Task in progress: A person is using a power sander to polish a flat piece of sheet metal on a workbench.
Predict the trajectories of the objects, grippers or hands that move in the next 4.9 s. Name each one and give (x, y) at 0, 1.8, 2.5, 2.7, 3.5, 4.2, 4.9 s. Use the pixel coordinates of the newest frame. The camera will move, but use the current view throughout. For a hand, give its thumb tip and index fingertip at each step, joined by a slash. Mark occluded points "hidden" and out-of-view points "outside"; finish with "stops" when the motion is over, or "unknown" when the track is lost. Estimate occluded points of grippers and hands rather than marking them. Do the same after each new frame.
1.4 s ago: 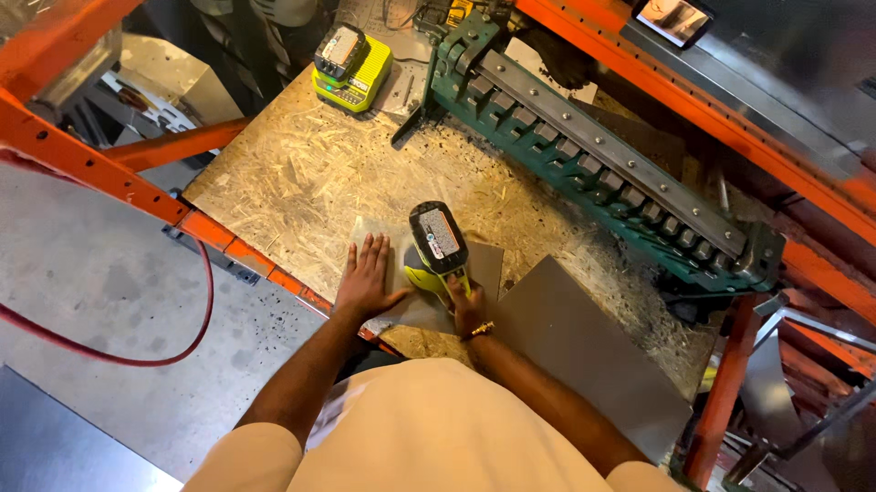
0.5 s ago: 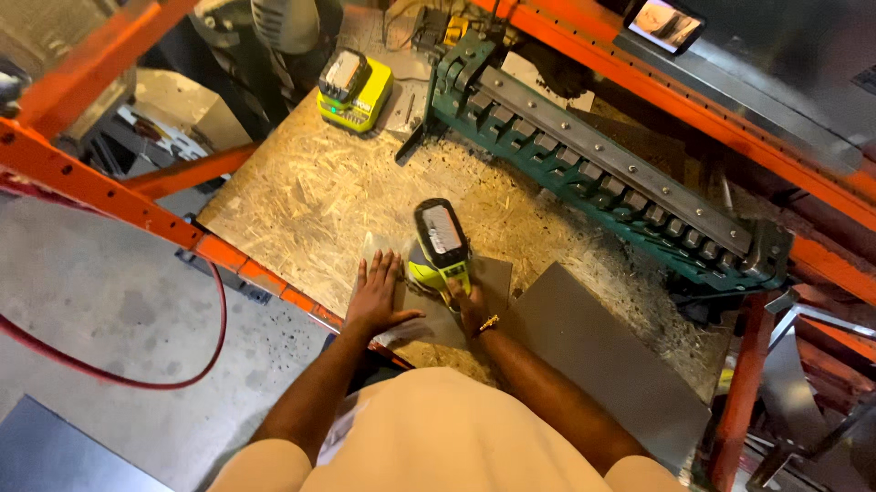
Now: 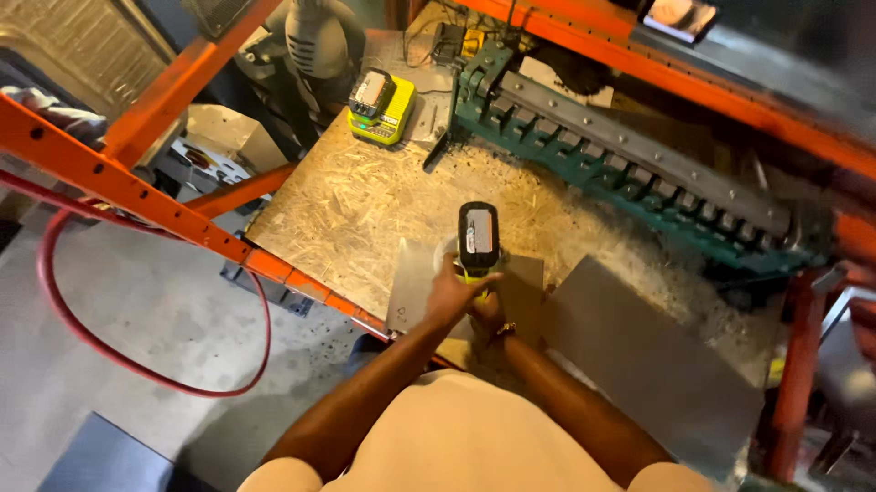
green cordless power sander: (476, 254) (324, 191) stops
small rectangular metal sheet: (431, 290) (431, 290) (468, 307) (462, 329) (460, 333) (581, 375) (630, 413)
left hand: (500, 273)/(458, 250) (438, 301)/(422, 262) (419, 326)/(405, 295) (385, 380)/(412, 336) (379, 389)/(405, 371) (442, 354)/(456, 325) (412, 368)/(421, 349)
right hand: (486, 298)/(480, 289) (559, 331)/(546, 290) (448, 401)/(466, 347) (487, 395)/(489, 407) (474, 378)/(470, 378) (580, 428)/(582, 440) (565, 489)/(562, 471)

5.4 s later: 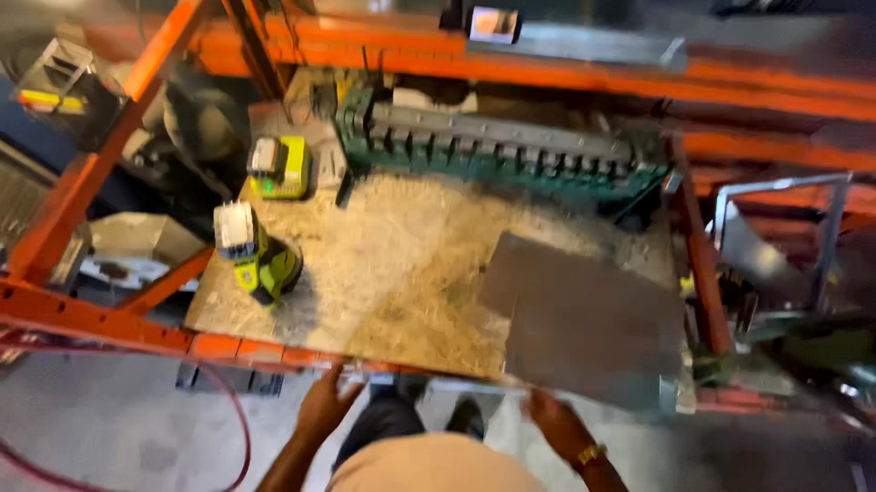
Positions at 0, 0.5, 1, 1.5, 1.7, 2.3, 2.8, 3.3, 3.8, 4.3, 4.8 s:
green cordless power sander: (256, 254) (256, 254) (256, 254) (256, 254) (256, 254) (251, 249) (254, 250) (324, 267) (366, 289) (355, 280) (358, 281)
small rectangular metal sheet: (586, 350) (586, 350) (586, 350) (586, 350) (586, 350) (523, 327) (438, 304) (418, 308) (428, 311) stops
left hand: (365, 389)/(350, 372) (388, 327)/(382, 310) (337, 279)/(313, 244) (372, 269)/(351, 214) (363, 265)/(338, 226) (271, 267)/(266, 281) (271, 272)/(267, 277) (307, 286)/(313, 296) (357, 321)/(366, 322) (362, 309)/(363, 296) (358, 305)/(369, 310)
right hand: (523, 411)/(515, 390) (491, 350)/(494, 333) (491, 312)/(515, 287) (464, 286)/(492, 241) (498, 292)/(532, 263) (442, 338)/(456, 315) (436, 327)/(436, 300) (398, 325)/(415, 296) (420, 324)/(431, 285) (429, 332)/(429, 291) (429, 328)/(430, 288)

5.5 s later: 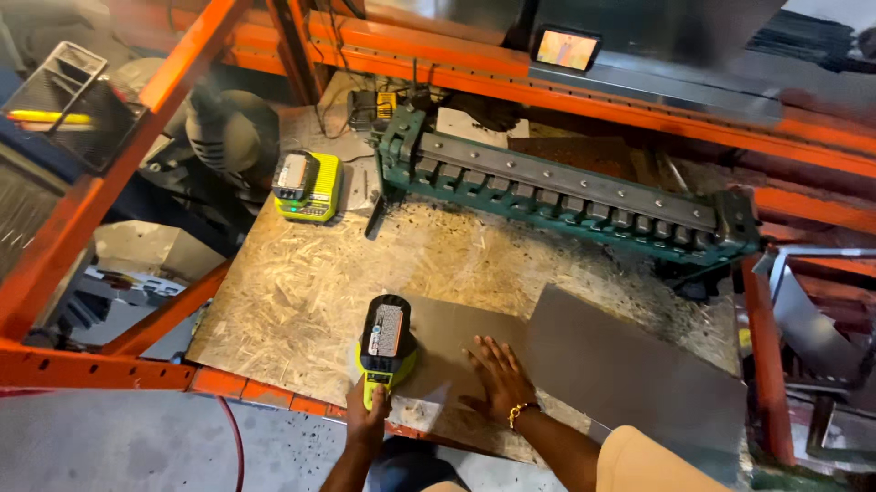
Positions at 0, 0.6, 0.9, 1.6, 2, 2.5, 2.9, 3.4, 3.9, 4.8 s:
green cordless power sander: (386, 347) (363, 351) (376, 343) (406, 301) (400, 301) (392, 297) (379, 336) (404, 326) (389, 303) (369, 315)
left hand: (383, 384)/(387, 391) (361, 388)/(362, 403) (374, 381)/(373, 391) (408, 350)/(403, 346) (401, 348)/(394, 345) (396, 343)/(389, 341) (382, 387)/(375, 387) (405, 380)/(399, 376) (392, 354)/(384, 353) (378, 367)/(375, 361)
right hand: (458, 399)/(465, 349) (454, 400)/(464, 349) (461, 395)/(470, 347) (465, 393)/(472, 345) stops

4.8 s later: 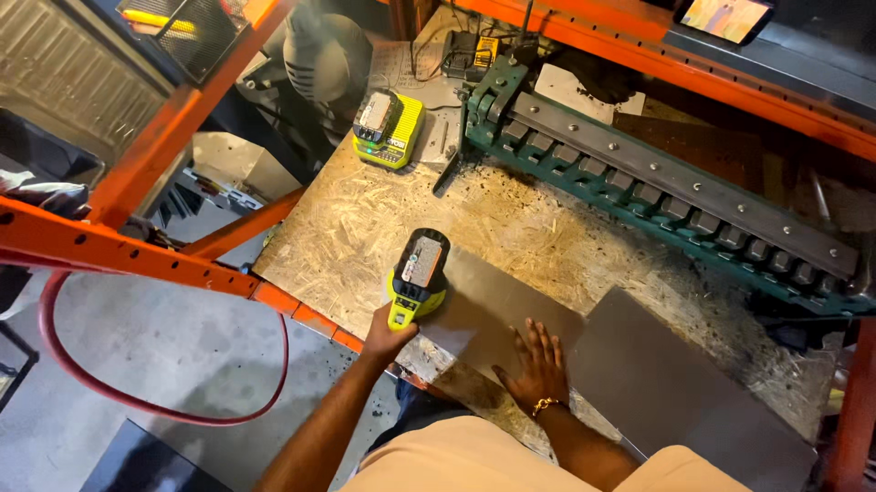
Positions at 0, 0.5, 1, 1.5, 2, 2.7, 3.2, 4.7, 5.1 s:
green cordless power sander: (418, 276) (399, 289) (416, 325) (452, 319) (457, 279) (479, 252) (470, 322) (458, 292) (496, 342)
left hand: (416, 326)/(415, 319) (400, 338)/(393, 338) (413, 376)/(408, 372) (443, 373)/(441, 362) (453, 338)/(450, 327) (477, 306)/(473, 295) (461, 374)/(456, 360) (469, 344)/(456, 337) (493, 401)/(484, 388)
right hand: (495, 367)/(512, 327) (493, 370)/(511, 327) (496, 365)/(515, 325) (499, 365)/(520, 324) (500, 366)/(519, 324) (498, 367)/(523, 323) (498, 373)/(530, 325) (515, 382)/(531, 329) (527, 383)/(539, 334)

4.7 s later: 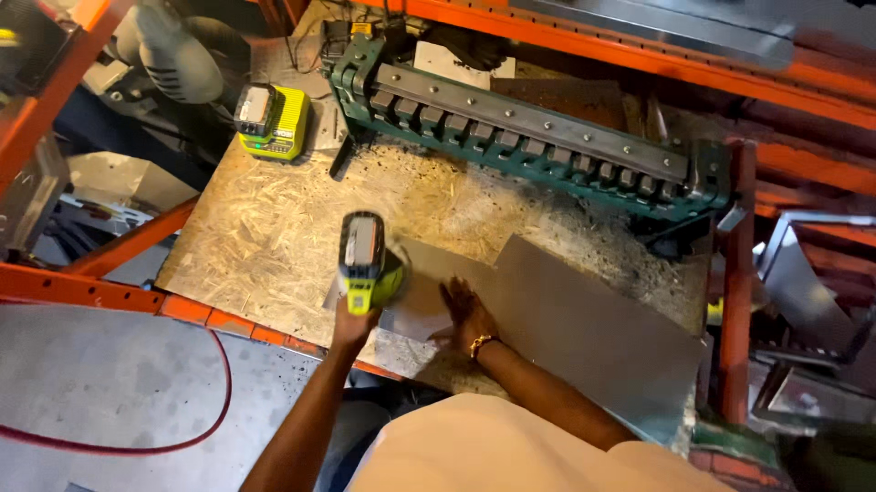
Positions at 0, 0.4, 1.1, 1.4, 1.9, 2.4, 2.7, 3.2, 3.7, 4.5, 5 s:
green cordless power sander: (365, 262) (410, 302) (370, 287) (397, 302) (395, 257) (421, 257) (410, 260) (397, 251) (364, 250) (368, 282) (381, 286)
left hand: (385, 310)/(372, 305) (415, 357)/(406, 347) (386, 336)/(377, 332) (402, 355)/(394, 351) (412, 302)/(401, 298) (435, 305)/(424, 298) (425, 304)/(414, 298) (411, 296)/(401, 289) (387, 296)/(376, 292) (387, 332)/(376, 326) (397, 337)/(387, 332)
right hand: (435, 336)/(441, 284) (445, 333)/(450, 287) (444, 343)/(452, 273) (442, 345)/(453, 272) (446, 346)/(452, 273) (452, 339)/(458, 272) (448, 346)/(463, 273) (455, 345)/(461, 271) (454, 339)/(463, 273) (456, 334)/(465, 271) (473, 312)/(463, 270)

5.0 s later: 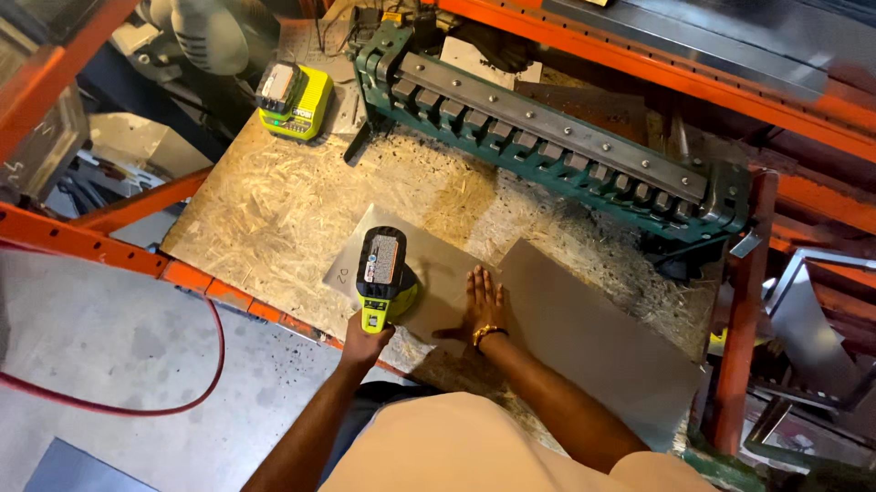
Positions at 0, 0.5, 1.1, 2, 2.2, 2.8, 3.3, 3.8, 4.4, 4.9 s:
green cordless power sander: (383, 277) (399, 290) (420, 310) (413, 291) (406, 277) (393, 259) (397, 239) (440, 248) (449, 232) (404, 250)
small rectangular metal sheet: (412, 277) (412, 277) (412, 276) (402, 281) (397, 284) (387, 280) (386, 277) (376, 287) (381, 294) (383, 297)
left hand: (394, 330)/(384, 324) (407, 343)/(398, 335) (416, 365)/(415, 352) (411, 344)/(407, 335) (406, 328)/(402, 320) (381, 310)/(379, 299) (374, 282)/(379, 270) (418, 284)/(424, 273) (430, 268)/(433, 261) (385, 288)/(392, 276)
right hand: (473, 314)/(467, 271) (463, 320)/(465, 271) (450, 329)/(465, 275) (452, 339)/(459, 275) (437, 343)/(457, 278) (419, 320)/(447, 287) (405, 321)/(445, 307) (399, 314)/(441, 301) (401, 324)/(440, 296) (401, 323)/(442, 300)

